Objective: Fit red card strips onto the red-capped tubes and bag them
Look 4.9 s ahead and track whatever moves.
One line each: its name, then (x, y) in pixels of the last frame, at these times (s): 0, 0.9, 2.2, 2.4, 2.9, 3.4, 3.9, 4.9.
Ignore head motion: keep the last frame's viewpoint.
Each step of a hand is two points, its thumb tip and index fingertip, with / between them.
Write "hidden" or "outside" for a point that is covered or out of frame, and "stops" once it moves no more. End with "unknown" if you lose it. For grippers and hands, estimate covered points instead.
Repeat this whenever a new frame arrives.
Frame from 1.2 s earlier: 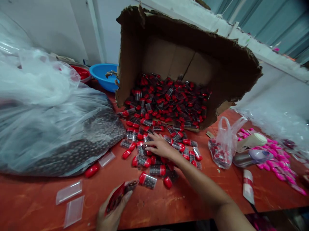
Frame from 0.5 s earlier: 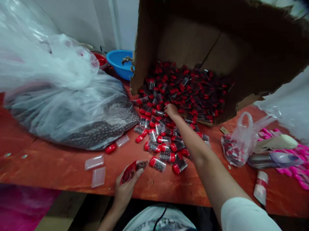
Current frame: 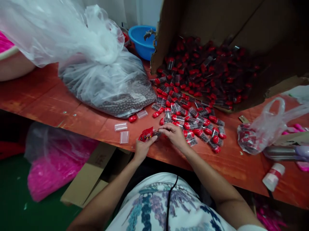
stack of red printed sleeves: (146, 134) (145, 135) (147, 144) (161, 146) (185, 149) (195, 155) (193, 155) (184, 142)
red-capped tube of dark beads: (156, 133) (155, 137) (166, 146) (178, 146) (204, 157) (212, 167) (220, 167) (218, 172)
left hand: (157, 137)/(155, 130) (156, 139)/(155, 133) (159, 148)/(157, 141) (172, 152)/(171, 144) (195, 160)/(193, 151) (205, 166)/(202, 157) (201, 162)/(198, 159) (196, 145)/(192, 140)
right hand: (161, 130)/(158, 130) (159, 141)/(155, 131) (168, 142)/(164, 137) (180, 146)/(176, 140) (189, 162)/(198, 146) (199, 168)/(208, 153) (203, 166)/(204, 159) (209, 168)/(207, 157)

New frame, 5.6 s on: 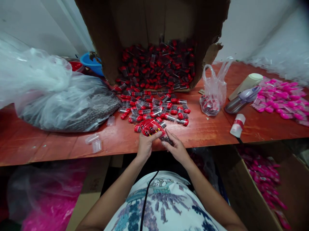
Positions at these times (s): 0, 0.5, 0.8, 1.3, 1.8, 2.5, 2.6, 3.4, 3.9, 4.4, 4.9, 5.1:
stack of red printed sleeves: (150, 129) (155, 129) (156, 131) (155, 134) (145, 138) (142, 133) (143, 133) (147, 131) (153, 132) (156, 130) (159, 130) (160, 129)
red-capped tube of dark beads: (166, 137) (168, 135) (166, 136) (197, 132) (197, 129) stops
red-capped tube of dark beads: (160, 127) (160, 127) (160, 127) (160, 127) (160, 127) (161, 139) (161, 138) (164, 142) (167, 139) (170, 138) stops
left hand: (161, 132)/(157, 126) (165, 137)/(163, 132) (165, 138)/(164, 134) (161, 136)/(159, 134) (154, 139)/(152, 136) (151, 130)/(148, 130) (153, 130)/(150, 129) (161, 134)/(155, 131) (165, 138)/(161, 135) (167, 137)/(164, 132) (171, 136)/(167, 132) (172, 137)/(168, 133)
right hand: (164, 143)/(165, 128) (166, 141)/(168, 130) (167, 142)/(166, 133) (196, 134)/(198, 130) (160, 138)/(155, 132) (164, 142)/(162, 137) (163, 141)/(161, 137) (166, 142)/(163, 138) (169, 142)/(167, 137) (173, 142)/(175, 136) stops

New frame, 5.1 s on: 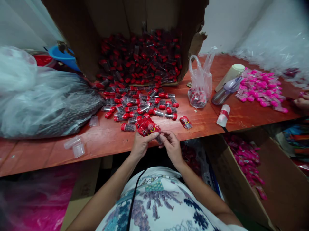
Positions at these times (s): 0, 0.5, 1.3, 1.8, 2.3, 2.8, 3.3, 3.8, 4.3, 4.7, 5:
stack of red printed sleeves: (145, 126) (147, 126) (146, 127) (148, 128) (150, 128) (154, 130) (150, 132) (145, 130) (142, 130) stops
red-capped tube of dark beads: (158, 135) (160, 134) (161, 135) (161, 136) (163, 136) (164, 136) (194, 121) stops
red-capped tube of dark beads: (171, 116) (171, 116) (171, 116) (171, 116) (171, 116) (171, 116) (171, 116) (171, 116) (169, 117) (168, 131) (165, 134)
left hand: (158, 133)/(155, 130) (160, 133)/(156, 124) (158, 133)/(154, 127) (160, 135)/(156, 132) (163, 136)/(158, 133) (165, 138)/(162, 136) (159, 135)/(156, 131) (156, 134)/(154, 130) (150, 128)/(148, 127) (148, 129)/(147, 126) (151, 129)/(148, 128)
right hand: (162, 137)/(161, 133) (163, 137)/(163, 134) (165, 138)/(164, 134) (164, 140)/(163, 135) (164, 139)/(165, 133) (164, 141)/(162, 134) (194, 124)/(198, 120) (159, 135)/(153, 130) (165, 121)/(168, 117) (167, 134)/(168, 125) (164, 139)/(165, 129)

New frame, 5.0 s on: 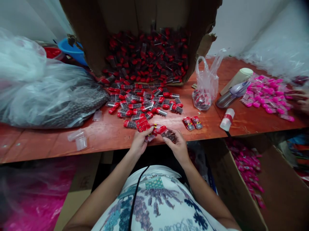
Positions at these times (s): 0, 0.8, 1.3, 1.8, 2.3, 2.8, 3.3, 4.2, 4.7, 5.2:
stack of red printed sleeves: (144, 126) (144, 126) (145, 126) (149, 129) (150, 128) (153, 131) (150, 131) (132, 128) (133, 127) (138, 128)
red-capped tube of dark beads: (168, 133) (164, 136) (168, 137) (170, 137) (166, 137) (163, 135) (183, 124) stops
red-capped tube of dark beads: (160, 112) (160, 112) (160, 112) (160, 112) (160, 112) (160, 112) (160, 112) (163, 128) (159, 135) (159, 136)
left hand: (154, 128)/(151, 126) (159, 132)/(155, 129) (160, 133)/(153, 124) (162, 136)/(157, 125) (162, 135)/(159, 131) (165, 139)/(163, 135) (159, 133)/(158, 131) (141, 126)/(139, 124) (144, 127)/(142, 125) (153, 134)/(149, 129)
right hand: (166, 138)/(167, 129) (166, 141)/(164, 132) (168, 142)/(166, 132) (168, 141)/(167, 132) (165, 141)/(166, 132) (164, 143)/(165, 133) (174, 134)/(175, 126) (163, 131)/(162, 124) (158, 140)/(158, 131) (161, 141)/(158, 134)

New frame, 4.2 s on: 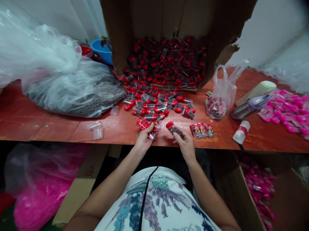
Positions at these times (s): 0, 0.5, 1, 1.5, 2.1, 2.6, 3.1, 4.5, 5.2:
stack of red printed sleeves: (145, 126) (148, 125) (154, 126) (155, 126) (155, 129) (156, 129) (162, 132) (160, 131) (165, 133)
red-capped tube of dark beads: (174, 130) (169, 136) (170, 137) (174, 139) (172, 141) (173, 142) (177, 144) (175, 142) (175, 140)
left hand: (154, 125)/(152, 123) (158, 126)/(156, 124) (167, 134)/(163, 129) (167, 133)/(163, 129) (164, 129)/(165, 129) (170, 134)/(166, 130) (174, 139)/(170, 137) (173, 138)/(169, 136) (175, 141)/(173, 138)
right hand: (175, 133)/(175, 126) (170, 141)/(170, 132) (173, 142)/(171, 135) (174, 145)/(173, 136) (173, 147)/(172, 138) (174, 148)/(172, 139) (173, 148)/(174, 137) (174, 147)/(175, 139) (174, 146)/(177, 139)

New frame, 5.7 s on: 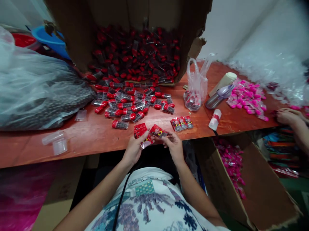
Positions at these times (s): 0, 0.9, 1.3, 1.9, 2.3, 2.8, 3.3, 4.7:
stack of red printed sleeves: (142, 133) (135, 129) (130, 131) (126, 130) (127, 130) (131, 130) (133, 131) (141, 132)
red-capped tube of dark beads: (160, 133) hidden hidden (169, 129) (169, 129) (169, 129) (169, 129) hidden
red-capped tube of dark beads: (168, 108) (168, 107) (158, 121) (150, 136) (148, 138) (150, 139) (154, 142) (168, 127)
left hand: (150, 133)/(151, 131) (143, 129)/(141, 129) (136, 127)/(134, 126) (137, 129)/(134, 127) (139, 130)/(136, 129) (146, 135)/(142, 132) (147, 135)/(142, 132) (146, 132)/(147, 130)
right hand: (165, 137)/(166, 131) (168, 114)/(166, 109) (160, 125)/(160, 117) (152, 141)/(153, 131) (152, 144)/(152, 134) (154, 143)/(153, 134) (155, 146)/(153, 136) (165, 132)/(168, 125)

